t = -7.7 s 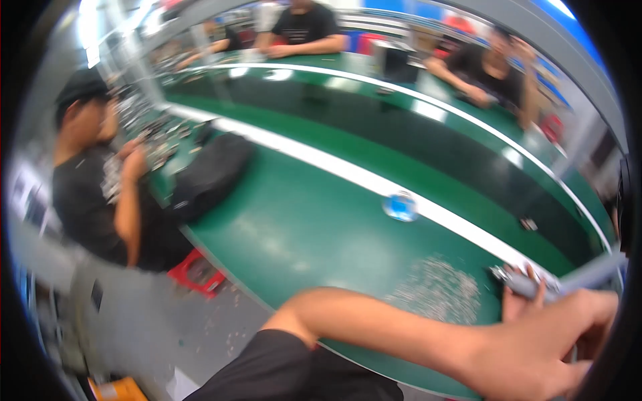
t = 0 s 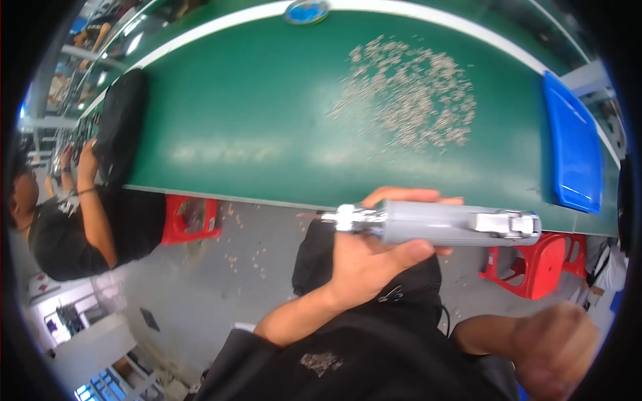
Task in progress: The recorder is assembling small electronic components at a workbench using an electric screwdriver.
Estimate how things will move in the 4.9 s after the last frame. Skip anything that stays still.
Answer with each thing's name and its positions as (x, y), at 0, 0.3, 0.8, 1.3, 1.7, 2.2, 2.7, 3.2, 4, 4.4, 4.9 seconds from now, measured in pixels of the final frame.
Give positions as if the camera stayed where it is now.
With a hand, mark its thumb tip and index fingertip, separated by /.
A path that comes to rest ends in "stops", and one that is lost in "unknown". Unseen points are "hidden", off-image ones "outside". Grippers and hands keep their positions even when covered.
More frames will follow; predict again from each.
gray electric screwdriver: (441, 224) (483, 252) (550, 235) (565, 222) (542, 197) (535, 196) (534, 198) (532, 201) (527, 224) (527, 226) (533, 224)
left hand: (435, 249)/(434, 193) (464, 277)/(466, 219) (518, 206)/(515, 193) (535, 196)/(528, 204) (427, 61)/(427, 56) (405, 35)/(408, 33) (414, 40)/(420, 35) (407, 166)/(407, 179) (421, 210)/(425, 223) (425, 210)/(425, 220) (424, 210)/(422, 219)
right hand: (521, 390)/(518, 391) (481, 318)/(510, 208) (550, 301)/(571, 207) (570, 262)/(579, 197) (569, 202)/(563, 188) (557, 200)/(549, 192) (557, 198)/(550, 191) (566, 193)/(558, 184) (584, 213)/(574, 213) (587, 218)/(576, 217) (585, 225)/(573, 218)

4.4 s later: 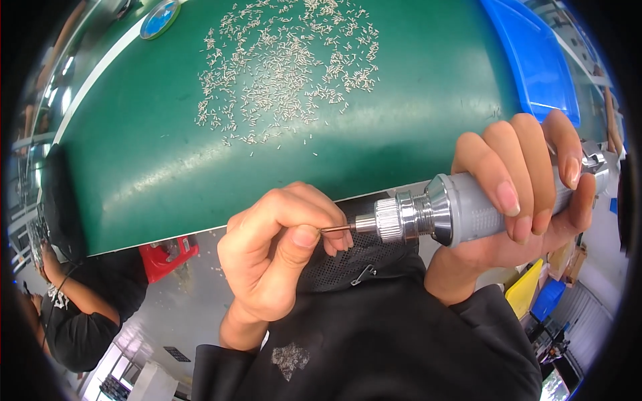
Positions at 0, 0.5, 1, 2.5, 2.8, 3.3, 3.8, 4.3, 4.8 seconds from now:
gray electric screwdriver: (492, 205) (500, 200) (495, 190) (479, 142) (463, 152) (333, 244) (297, 244) (321, 193) (278, 151)
small black electronic component: hidden hidden hidden (106, 73) (205, 187) (243, 194) (244, 198) stops
tiny silver screw: (321, 231) (340, 220) (367, 215) (377, 178) (361, 195) (238, 299) (238, 261) (240, 215) (230, 190)
left hand: (313, 227)/(330, 228) (330, 211)/(335, 220) (357, 211)/(361, 220) (103, 79)/(99, 59) (192, 215)/(183, 171) (233, 212)/(224, 186) (246, 227)/(231, 197) (246, 227)/(238, 198) (246, 219)/(238, 197)
right hand: (590, 185)/(572, 184) (587, 197)/(567, 186) (575, 181)/(568, 165) (521, 122)/(506, 130) (520, 124)/(502, 128) (374, 220)/(344, 230) (294, 232)/(280, 230) (369, 167)/(354, 179) (244, 76)/(265, 111)

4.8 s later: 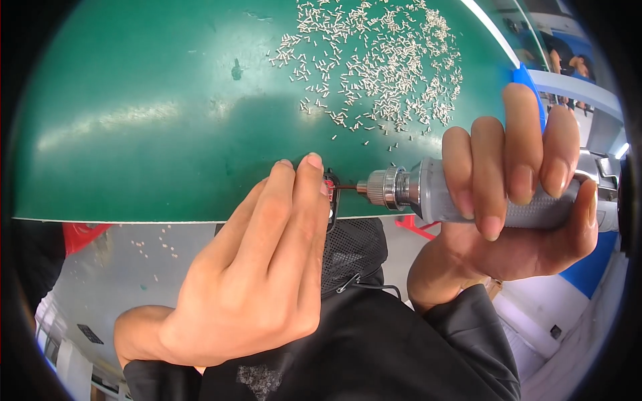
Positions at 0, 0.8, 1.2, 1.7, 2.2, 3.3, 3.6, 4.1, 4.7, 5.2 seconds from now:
gray electric screwdriver: (494, 190) (554, 188) (506, 201) (494, 203) (507, 222) (507, 245) (501, 223) (493, 198) (482, 194) (483, 200)
small black electronic component: (330, 198) (322, 200) (83, 68) (83, 68) (83, 68) (83, 68) (83, 68) (83, 68) hidden hidden
tiny silver screw: hidden hidden hidden hidden (377, 237) (391, 250) (402, 236) (416, 208) (421, 215) (406, 218)
left hand: (286, 219)/(299, 190) (284, 232)/(300, 188) (208, 91)/(233, 52) (240, 65)/(274, 49) (371, 235)/(373, 235) (387, 249)/(385, 246) (396, 235)/(396, 226) outside unknown
right hand: (593, 205)/(556, 190) (570, 201)/(513, 196) (535, 194)/(524, 191) (521, 188)/(512, 193) (562, 212)/(550, 211) (563, 244)/(553, 239) (550, 212)/(543, 213) (512, 183)/(504, 183) (497, 187)/(485, 189) (508, 188)/(497, 192)

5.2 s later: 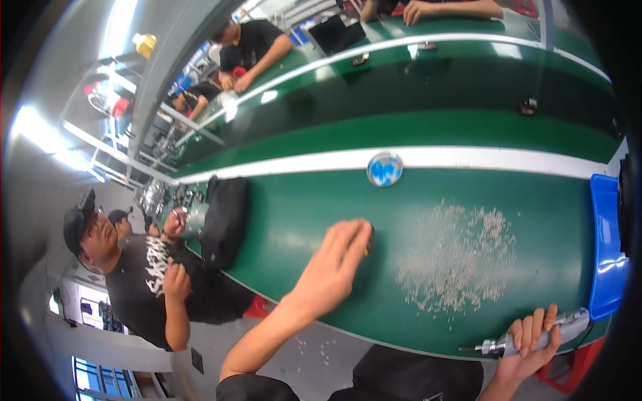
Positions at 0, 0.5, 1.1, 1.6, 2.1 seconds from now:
gray electric screwdriver: (532, 336) (476, 362) (446, 371) (504, 356) (487, 342)
small black electronic component: (368, 237) (398, 320) (426, 342) stops
tiny silver screw: (460, 349) (392, 378) (415, 364) (434, 350) (430, 337)
left hand: (348, 257)/(367, 223) (379, 320)/(393, 304) (404, 347)/(418, 329) (406, 353)/(421, 333) (409, 352)/(427, 333)
right hand: (558, 320)/(548, 327) (496, 355)/(481, 357) (445, 366)/(433, 363) (551, 350)/(527, 350) (533, 330)/(505, 332)

